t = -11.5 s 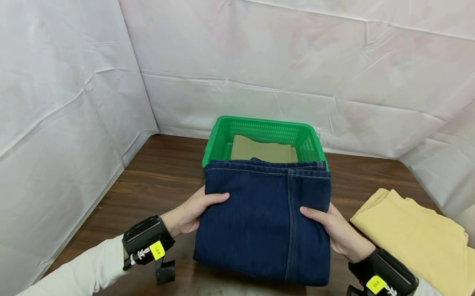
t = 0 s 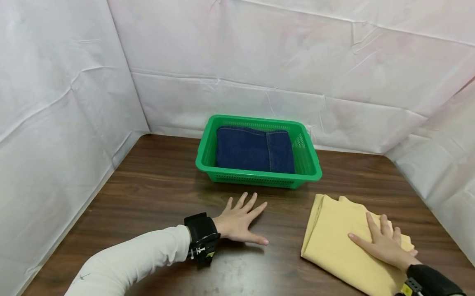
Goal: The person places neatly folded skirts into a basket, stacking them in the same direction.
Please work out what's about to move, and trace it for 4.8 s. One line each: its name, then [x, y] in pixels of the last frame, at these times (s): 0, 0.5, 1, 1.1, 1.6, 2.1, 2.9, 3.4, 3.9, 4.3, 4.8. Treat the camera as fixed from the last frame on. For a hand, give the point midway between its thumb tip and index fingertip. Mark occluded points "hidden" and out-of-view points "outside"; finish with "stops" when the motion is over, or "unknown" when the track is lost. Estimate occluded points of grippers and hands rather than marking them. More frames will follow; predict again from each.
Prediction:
folded yellow skirt: [355, 243] [318, 248] [292, 250] [287, 249] [258, 248] [256, 246] [256, 246] [256, 246] [258, 246] [256, 249] [253, 249]
right hand: [364, 224] [324, 226] [294, 226] [289, 226] [260, 221] [258, 220] [295, 231] [291, 237] [289, 236] [286, 239] [283, 240]

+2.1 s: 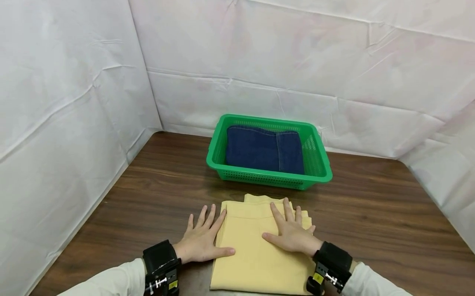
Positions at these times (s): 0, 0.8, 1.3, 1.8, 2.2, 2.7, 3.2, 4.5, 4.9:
left hand: [228, 230] [226, 227] [228, 229] [234, 235] [237, 235] [238, 234] [240, 234] [232, 223] [232, 218]
right hand: [266, 219] [303, 232] [299, 237] [297, 236] [294, 239] [290, 240] [286, 242] [293, 235] [297, 229]

